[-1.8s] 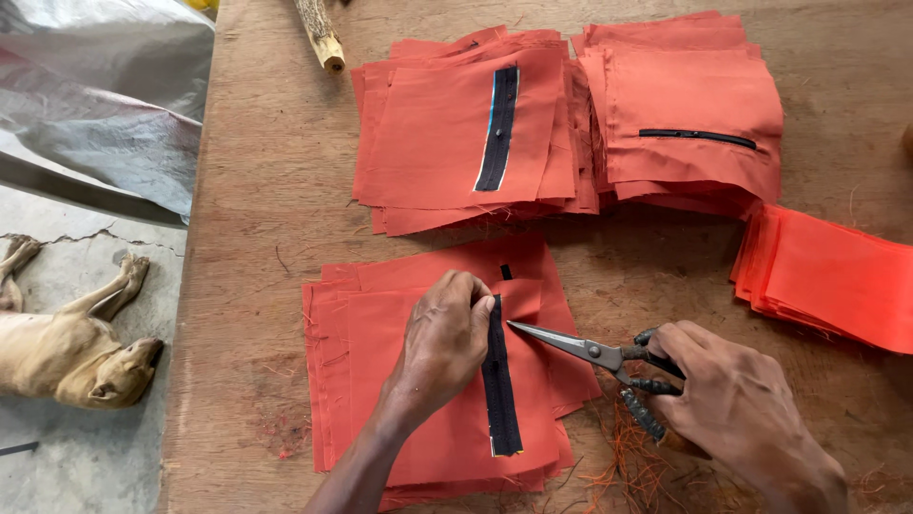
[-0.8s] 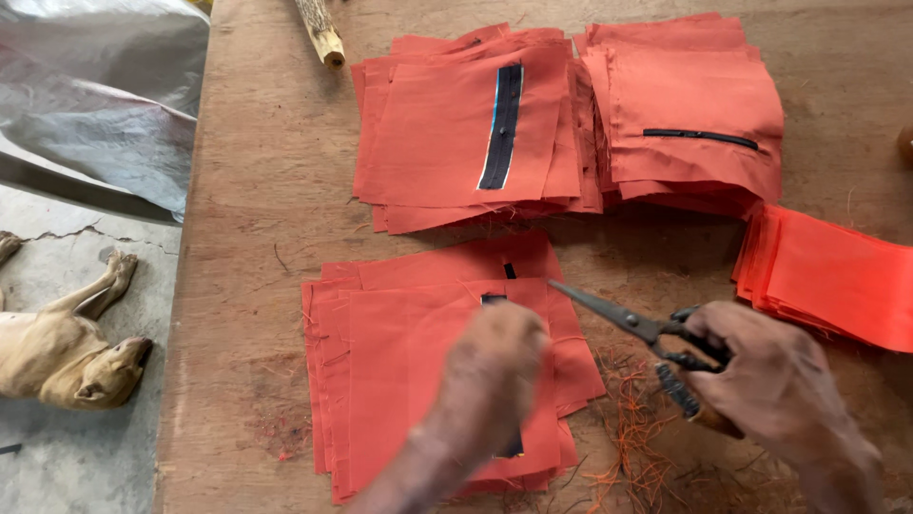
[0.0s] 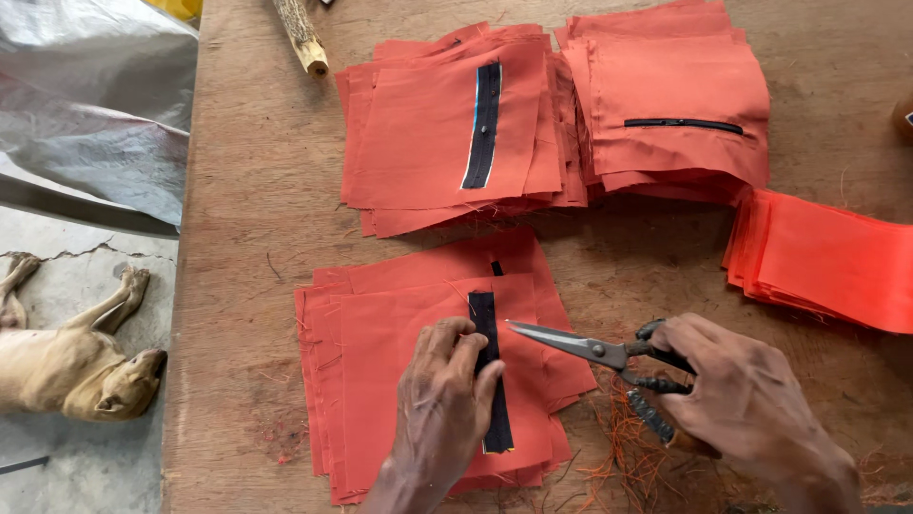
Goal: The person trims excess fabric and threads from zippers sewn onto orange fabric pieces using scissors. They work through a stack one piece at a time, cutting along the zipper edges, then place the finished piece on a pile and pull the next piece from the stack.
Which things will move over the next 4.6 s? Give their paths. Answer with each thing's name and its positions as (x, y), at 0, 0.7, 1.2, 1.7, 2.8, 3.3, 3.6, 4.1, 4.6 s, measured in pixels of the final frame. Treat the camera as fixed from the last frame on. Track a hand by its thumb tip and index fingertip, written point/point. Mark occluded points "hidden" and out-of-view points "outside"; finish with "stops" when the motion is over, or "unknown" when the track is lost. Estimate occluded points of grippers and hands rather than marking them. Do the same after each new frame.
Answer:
metal scissors with wrapped handles: (611, 354) (603, 347) (586, 339) (596, 337) (677, 318) (673, 320) (669, 329) (654, 348) (653, 357)
orange fabric piece with black zipper: (442, 380) (442, 377) (441, 378) (437, 379) (441, 373) (441, 373) (441, 373) (438, 379) (433, 213)
left hand: (499, 368)/(483, 343) (476, 325)/(467, 323) (477, 321)/(468, 319) (451, 300)/(455, 289) (587, 380)/(602, 368) (598, 396)/(592, 397) (585, 396)/(614, 365) (466, 324)/(456, 297) (461, 132)/(475, 62)
right hand: (667, 395)/(660, 348) (648, 378)/(648, 332) (627, 366)/(628, 329) (628, 365)/(642, 333) (707, 355)/(722, 315) (695, 360)/(714, 327) (688, 366)/(708, 340) (672, 376)/(696, 350) (674, 384)/(690, 362)

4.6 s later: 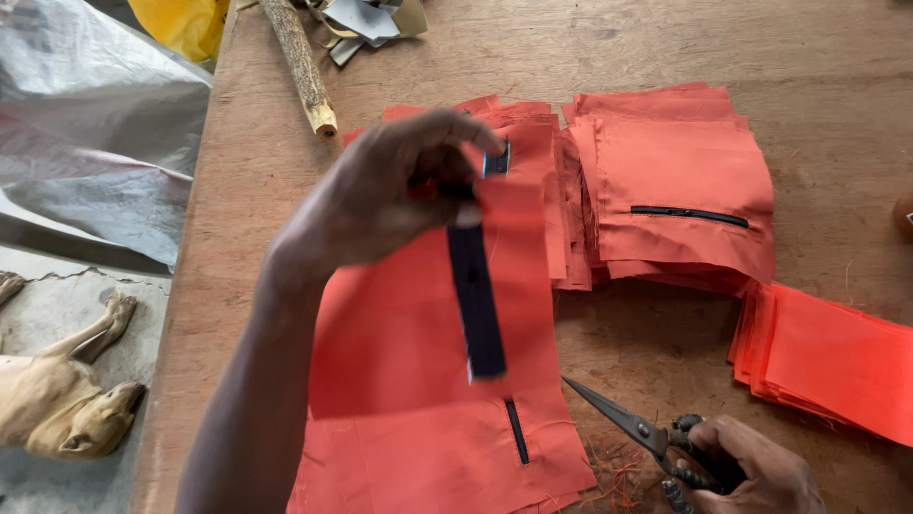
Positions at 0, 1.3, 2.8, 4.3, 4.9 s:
metal scissors with wrapped handles: (653, 438) (655, 425) (664, 417) (609, 470) (616, 476)
orange fabric piece with black zipper: (435, 307) (468, 206) stops
orange fabric piece with black zipper: (464, 457) (488, 440) (430, 432) stops
left hand: (467, 222)/(486, 158) (507, 424)/(513, 413) outside (488, 444)/(484, 429) (478, 442)/(483, 425)
right hand: (676, 470)/(692, 447) (678, 466)/(696, 435) (686, 463)/(701, 427) outside/(657, 459) outside/(670, 472)

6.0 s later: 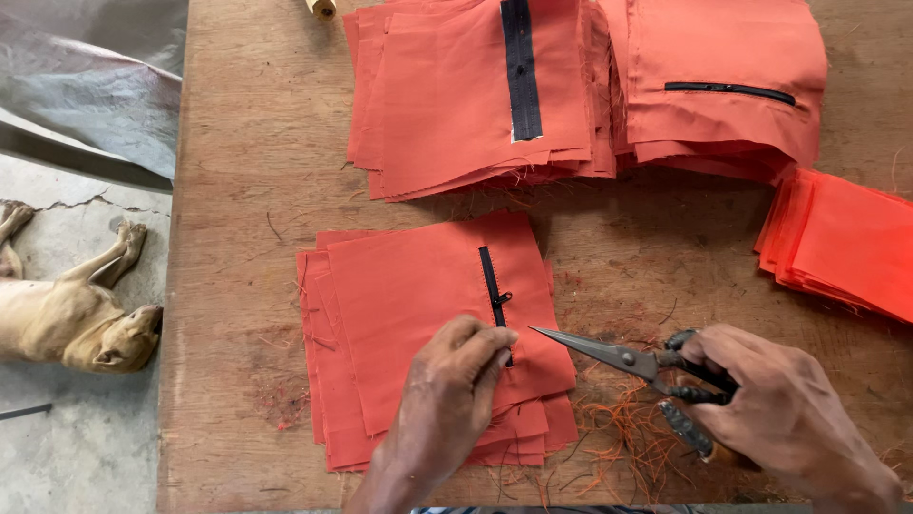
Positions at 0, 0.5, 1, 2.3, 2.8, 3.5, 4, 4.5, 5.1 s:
metal scissors with wrapped handles: (641, 364) (634, 387) (647, 389) (621, 371) (677, 354) (628, 362) (711, 331) (712, 341) (702, 327)
left hand: (503, 356)/(508, 334) (513, 342)/(499, 346) (515, 354)/(508, 352) (505, 345)/(507, 348) (501, 332)/(497, 334) (508, 333)/(504, 337) (610, 380)/(656, 363) (630, 386)/(646, 371) (630, 365)/(629, 368)
right hand: (688, 403)/(691, 351) (690, 428)/(690, 373) (712, 438)/(715, 379) (665, 407)/(668, 354) (731, 394)/(740, 353) (684, 392)/(680, 345) (743, 354)/(768, 323) (749, 357)/(783, 334) (742, 367)/(775, 324)

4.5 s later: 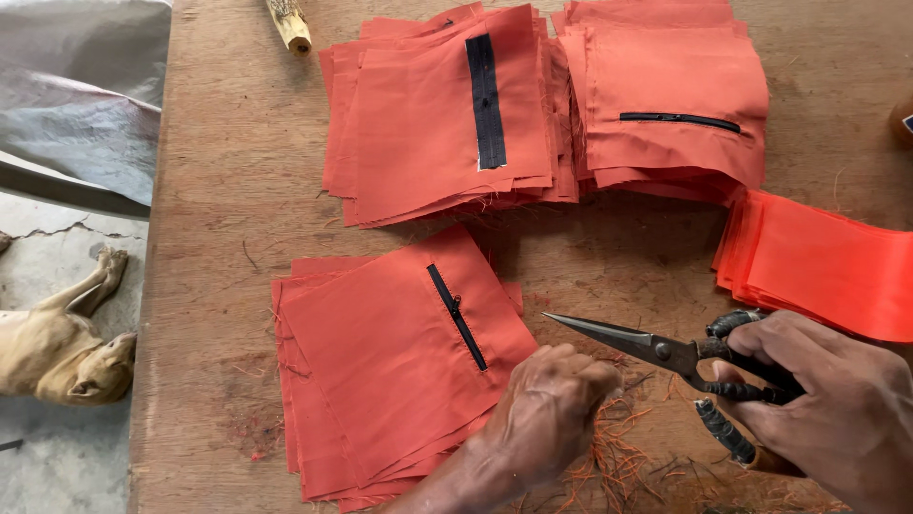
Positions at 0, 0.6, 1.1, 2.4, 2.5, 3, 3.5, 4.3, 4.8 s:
metal scissors with wrapped handles: (678, 357) (670, 343) (659, 336) (615, 360) (602, 363) (575, 350) (567, 343) (639, 329) (599, 360)
orange fabric piece with black zipper: (408, 351) (408, 351) (415, 346) (417, 398) stops
left hand: (600, 403)/(614, 388) (598, 383)/(597, 386) (485, 413)/(480, 370) (453, 321)/(452, 299) (434, 315)/(457, 276) (452, 315)/(456, 304) (453, 312)/(455, 303) (592, 456)/(592, 438) (471, 342)/(462, 337)
right hand: (711, 371)/(742, 349) (708, 381)/(737, 338) (702, 382)/(725, 334) (658, 389)/(665, 355) (651, 393)/(651, 359) (631, 387)/(624, 336) (617, 376)/(609, 324) (687, 374)/(700, 325) (647, 402)/(643, 347)

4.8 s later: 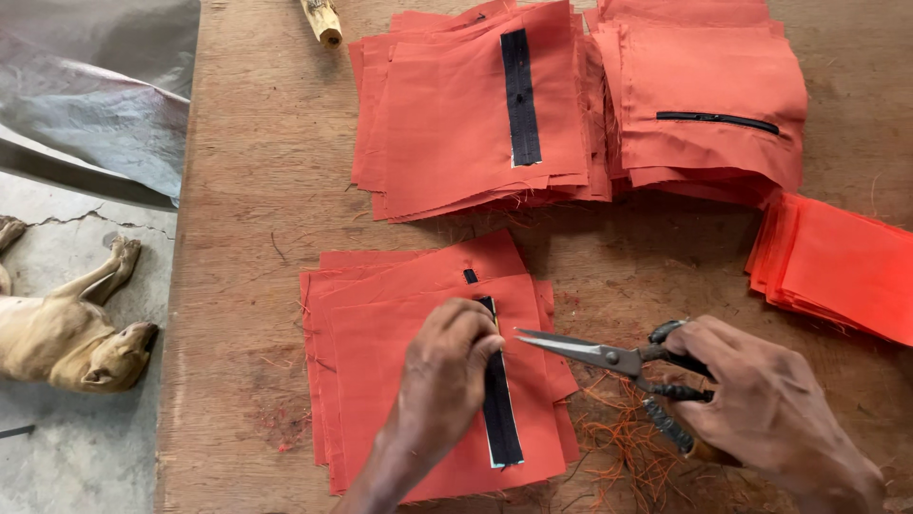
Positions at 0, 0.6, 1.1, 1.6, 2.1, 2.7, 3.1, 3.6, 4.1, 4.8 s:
metal scissors with wrapped handles: (625, 361) (635, 359) (659, 348) (608, 359) (606, 353) (699, 351) (673, 363) (665, 361) (660, 369) (653, 368)
orange fabric piece with black zipper: (447, 390) (450, 392) (449, 390) (457, 399) (451, 391) (437, 393) (437, 393) (447, 387) (452, 343) (481, 114)
left hand: (501, 339)/(492, 335) (507, 344)/(501, 344) (511, 364)/(509, 346) (489, 327)/(482, 331) (486, 321)/(482, 325) (615, 408)/(627, 388) (592, 407)/(618, 383) (470, 315)/(456, 290) (483, 299)/(494, 239) (527, 31)/outside
right hand: (674, 404)/(670, 349) (685, 403)/(684, 346) (716, 396)/(714, 333) (663, 400)/(657, 338) (648, 382)/(654, 352) (747, 402)/(764, 356) (695, 384)/(734, 362) (688, 385)/(712, 356) (687, 390)/(707, 365) (701, 359)/(707, 354)

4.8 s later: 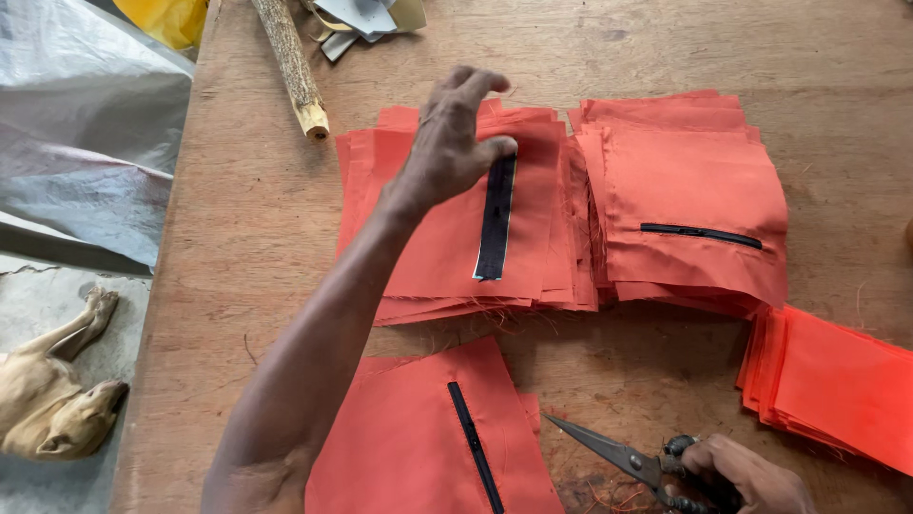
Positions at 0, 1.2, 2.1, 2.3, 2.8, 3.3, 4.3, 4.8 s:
metal scissors with wrapped handles: (645, 468) (642, 451) (614, 488) (601, 496) (646, 467) (676, 473) (641, 508) outside
orange fabric piece with black zipper: (421, 450) (417, 450) (426, 457) (425, 460) (420, 470) stops
left hand: (512, 136)/(507, 81) (490, 470)/(484, 462) (482, 469)/(472, 465) (483, 468)/(476, 466) (506, 492)/(504, 494) outside (483, 505)/(474, 500) (485, 496)/(476, 475)
right hand: (695, 462)/(701, 456) (667, 491)/(687, 454) outside/(671, 482) outside/(640, 469) (693, 513)/(695, 487) outside/(738, 477) outside/(697, 495) outside/(654, 501)

